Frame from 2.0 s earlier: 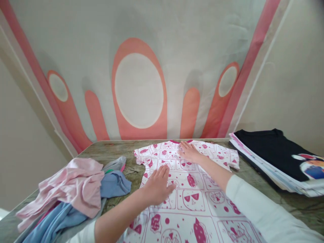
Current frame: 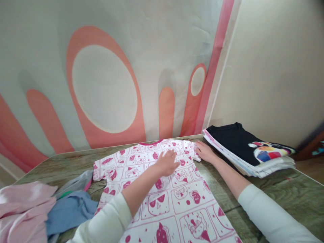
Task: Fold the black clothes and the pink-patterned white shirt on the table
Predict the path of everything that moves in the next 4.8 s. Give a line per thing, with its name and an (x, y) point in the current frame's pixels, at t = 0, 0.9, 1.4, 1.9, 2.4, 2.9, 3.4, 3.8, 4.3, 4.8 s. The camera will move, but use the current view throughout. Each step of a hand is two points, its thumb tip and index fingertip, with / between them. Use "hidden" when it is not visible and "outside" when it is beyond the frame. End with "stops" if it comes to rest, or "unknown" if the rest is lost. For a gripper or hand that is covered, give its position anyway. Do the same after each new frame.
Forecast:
left hand: (179, 162)/(176, 153) (196, 167)/(192, 156) (192, 163)/(181, 153) (190, 164)/(182, 154) (188, 165)/(184, 156) (160, 152)/(157, 146) (162, 152)/(158, 146) (160, 151)/(156, 146) (136, 156)/(133, 151) unknown
right hand: (195, 148)/(195, 143) (182, 145)/(181, 141) (167, 150)/(164, 145) (162, 150)/(162, 143) (156, 151)/(156, 144) (164, 153)/(164, 146) (168, 153)/(170, 146) stops

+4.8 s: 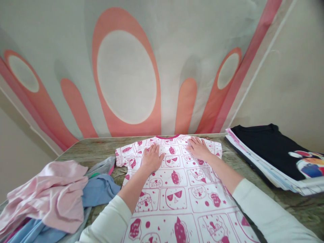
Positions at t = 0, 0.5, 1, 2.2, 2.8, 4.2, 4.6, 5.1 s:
pink-patterned white shirt: (175, 180) (175, 180) (175, 180) (175, 180) (175, 180) (174, 187) stops
right hand: (186, 147)/(187, 141) (210, 182)/(207, 166) (214, 225)/(207, 193) (211, 205)/(209, 181) (219, 202)/(216, 179) (210, 143)/(214, 140) (207, 139)/(207, 140) (202, 153)/(198, 148)

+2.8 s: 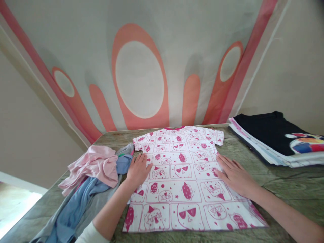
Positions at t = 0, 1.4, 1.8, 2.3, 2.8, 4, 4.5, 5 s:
pink-patterned white shirt: (182, 167) (180, 164) (180, 165) (181, 165) (181, 165) (175, 165) (175, 164) (174, 168)
left hand: (152, 165)/(148, 156) (231, 188)/(229, 178) (208, 143)/(207, 141) (195, 130)/(195, 131) unknown
right hand: (217, 173)/(216, 157) (212, 130)/(216, 127) (209, 126)/(210, 127) (203, 137)/(200, 133) (235, 183)/(229, 169) (199, 188)/(189, 178) (194, 192)/(187, 180) (194, 171)/(190, 161)

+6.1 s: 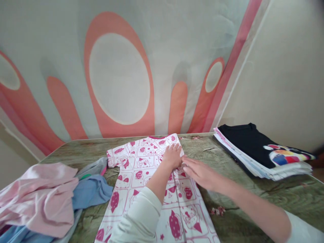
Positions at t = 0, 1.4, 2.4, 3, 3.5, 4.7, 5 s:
left hand: (185, 156)/(182, 147) (169, 149)/(169, 144) (153, 148)/(151, 148) (154, 148)/(152, 148) (152, 143)/(151, 144) (151, 142)/(152, 139) (159, 149)/(156, 152)
right hand: (185, 171)/(180, 162) (177, 155)/(174, 145) (172, 168)/(168, 158) (171, 167)/(166, 158) stops

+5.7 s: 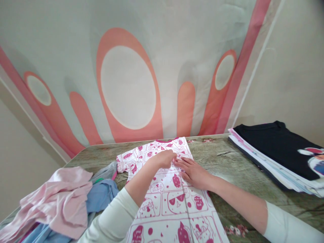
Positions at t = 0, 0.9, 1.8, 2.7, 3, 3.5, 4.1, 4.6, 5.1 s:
left hand: (169, 164)/(175, 163) (174, 163)/(173, 163) (172, 161)/(171, 164) (164, 146)/(160, 150) (164, 146)/(162, 145) (161, 143)/(158, 142) (161, 148)/(159, 145) stops
right hand: (182, 174)/(174, 163) (178, 164)/(176, 164) (180, 158)/(175, 155) (180, 163)/(176, 161) (180, 162)/(175, 163) stops

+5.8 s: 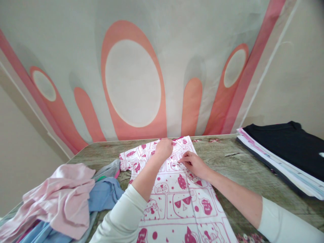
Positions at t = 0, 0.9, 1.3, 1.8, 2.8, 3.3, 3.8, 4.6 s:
left hand: (171, 146)/(174, 146) (174, 153)/(174, 156) (174, 158)/(174, 156) (176, 152)/(178, 153) (180, 152)/(174, 144) (179, 152)/(174, 143) (181, 152)/(175, 144) (177, 150)/(172, 145)
right hand: (184, 162)/(178, 163) (185, 163)/(178, 165) (187, 163)/(178, 166) (186, 163)/(178, 165) (184, 139)/(183, 139) (185, 137)/(185, 138) (186, 135)/(186, 137) (188, 137)/(186, 135)

